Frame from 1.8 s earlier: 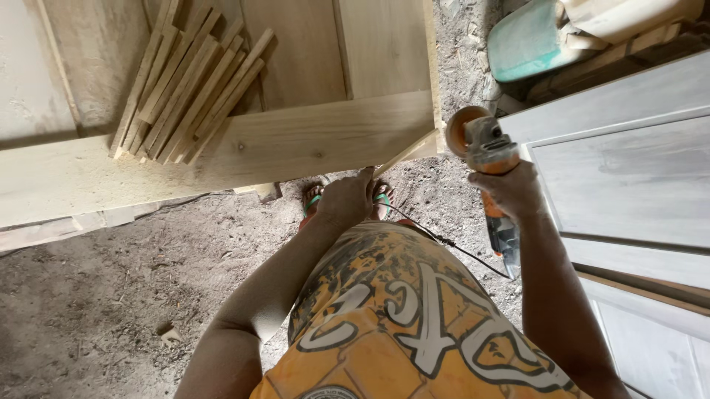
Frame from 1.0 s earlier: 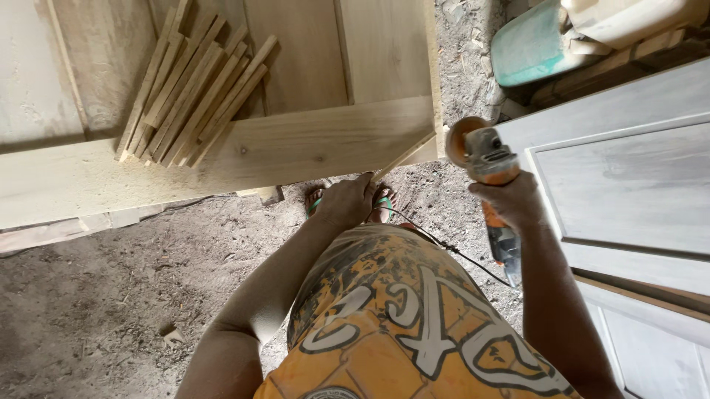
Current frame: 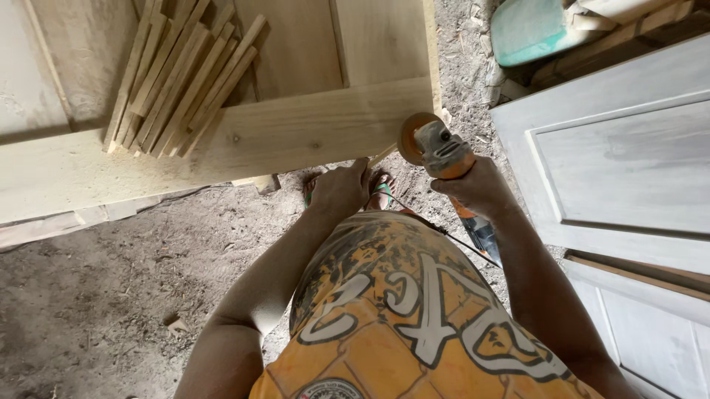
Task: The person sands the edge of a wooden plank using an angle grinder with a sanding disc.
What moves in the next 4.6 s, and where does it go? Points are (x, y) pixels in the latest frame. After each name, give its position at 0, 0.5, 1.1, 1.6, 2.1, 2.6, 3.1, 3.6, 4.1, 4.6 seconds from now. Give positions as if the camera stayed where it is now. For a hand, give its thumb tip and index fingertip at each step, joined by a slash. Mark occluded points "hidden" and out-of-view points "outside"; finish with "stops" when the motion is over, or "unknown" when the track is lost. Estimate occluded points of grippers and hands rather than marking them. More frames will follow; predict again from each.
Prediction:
orange angle grinder: (453, 168) (484, 162) (499, 158) (455, 168) (470, 166) (483, 154) (431, 174) (521, 155) (549, 201) (552, 218)
thin wooden stick: (393, 149) (401, 145) (401, 143) (396, 148) (388, 150) (392, 146) (373, 157) (390, 149) (140, 77) hidden
thin wooden stick: (128, 75) (128, 75) (128, 75) (128, 75) (128, 75) (128, 75) (128, 75) (128, 75) (128, 75) (227, 76)
left hand: (370, 170)/(362, 167) (371, 171)/(363, 170) (370, 170)/(366, 182) (370, 167)/(365, 191) (359, 171)/(353, 191) (358, 166)/(351, 191) (355, 162)/(348, 184) (360, 169)/(349, 178) (143, 129)/(109, 114) (204, 123)/(202, 126)
right hand: (434, 188)/(442, 173) (462, 179)/(472, 170) (473, 168)/(485, 161) (434, 187)/(442, 172) (446, 181)/(455, 170) (458, 167)/(469, 157) (411, 194)/(420, 177) (499, 161)/(509, 153) (547, 196)/(545, 191) (550, 217)/(546, 209)

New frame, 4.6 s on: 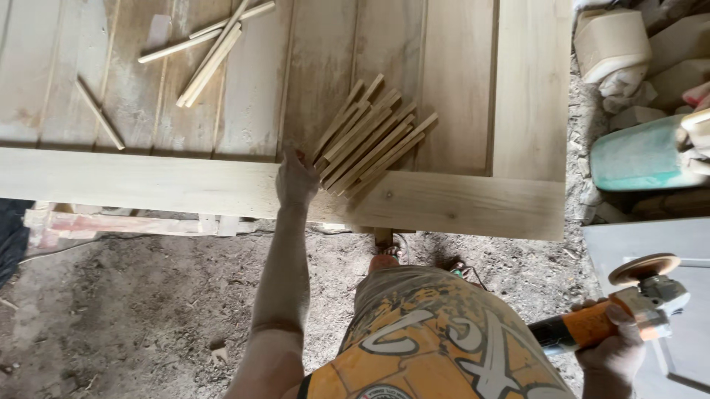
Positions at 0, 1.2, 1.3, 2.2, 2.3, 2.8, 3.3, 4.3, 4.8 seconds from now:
orange angle grinder: (614, 314) (517, 262) (513, 263) (592, 247) (575, 257) (514, 257) (585, 245) (537, 251) (607, 245)
thin wooden stick: (334, 125) (492, 208) (491, 210) (487, 207) (490, 205) (489, 212) (491, 211) (482, 214) (488, 208)
left hand: (305, 156)/(302, 158) (453, 234)/(444, 234) (453, 234)/(443, 235) (447, 234)/(446, 236) (449, 230)/(444, 228) (447, 238)/(437, 237) (446, 240)/(437, 238) (448, 235)/(439, 237) (447, 233)/(441, 238)
right hand: (611, 311)/(607, 303) (492, 273)/(504, 264) (489, 273)/(501, 260) (561, 246)/(573, 241) (548, 257)/(560, 253) (490, 271)/(503, 260) (558, 255)/(570, 250) (514, 262)/(527, 254) (580, 243)/(593, 239)

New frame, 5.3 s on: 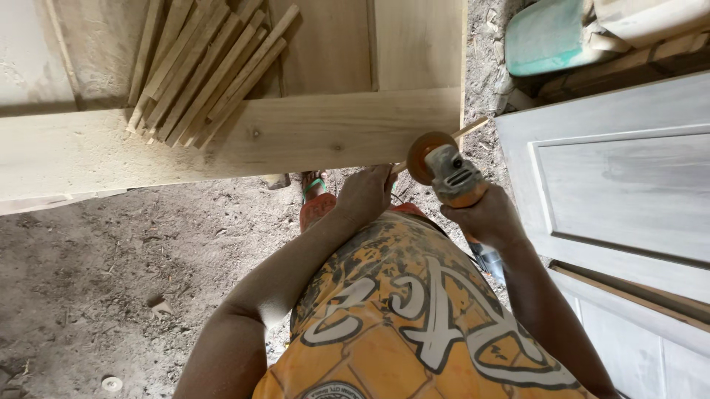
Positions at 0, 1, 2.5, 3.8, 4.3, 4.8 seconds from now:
orange angle grinder: (465, 196) (521, 180) (491, 170) (488, 169) (527, 169) (460, 189)
thin wooden stick: (434, 151) (429, 147) (414, 149) (419, 148) (417, 144) (424, 147)
right hand: (441, 210)/(450, 195) (494, 187)/(506, 178) (466, 186)/(475, 174) (463, 188)/(473, 176) (501, 174)/(513, 164) (439, 207)/(449, 190)

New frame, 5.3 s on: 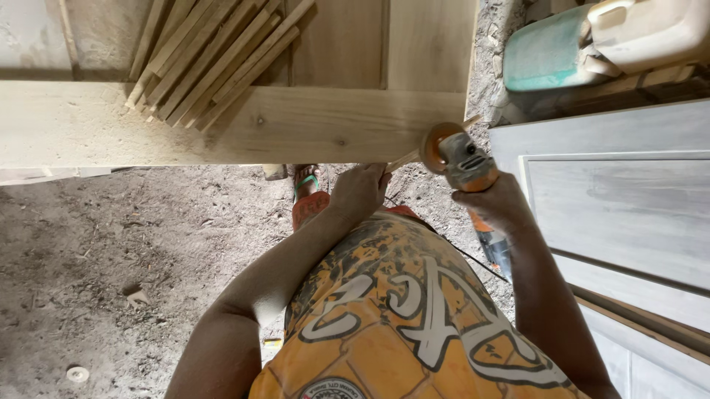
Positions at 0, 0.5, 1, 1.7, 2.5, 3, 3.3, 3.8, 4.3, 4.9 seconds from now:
orange angle grinder: (475, 183) (541, 175) (454, 195) (525, 162) (452, 194) (507, 165) (532, 163) (448, 185) (532, 161) (540, 227)
thin wooden stick: (419, 153) (425, 147) (425, 149) (422, 148) (432, 143) (423, 146) (425, 138) (423, 144) (420, 148) (411, 179)
left hand: (389, 174)/(382, 172) (390, 175)/(387, 172) (389, 178)/(386, 175) (383, 181)/(379, 174) (389, 174)/(383, 177) (384, 176)/(377, 177) (382, 170)/(373, 172) (382, 178)/(371, 178) (377, 183)/(370, 179) (407, 161)/(418, 156)
right hand: (453, 201)/(463, 188) (517, 178)/(527, 170) (432, 213)/(442, 200) (503, 170)/(513, 163) (432, 212)/(443, 197) (483, 179)/(492, 170) (506, 168)/(518, 159) (428, 207)/(436, 189) (508, 167)/(519, 162) (532, 227)/(539, 208)

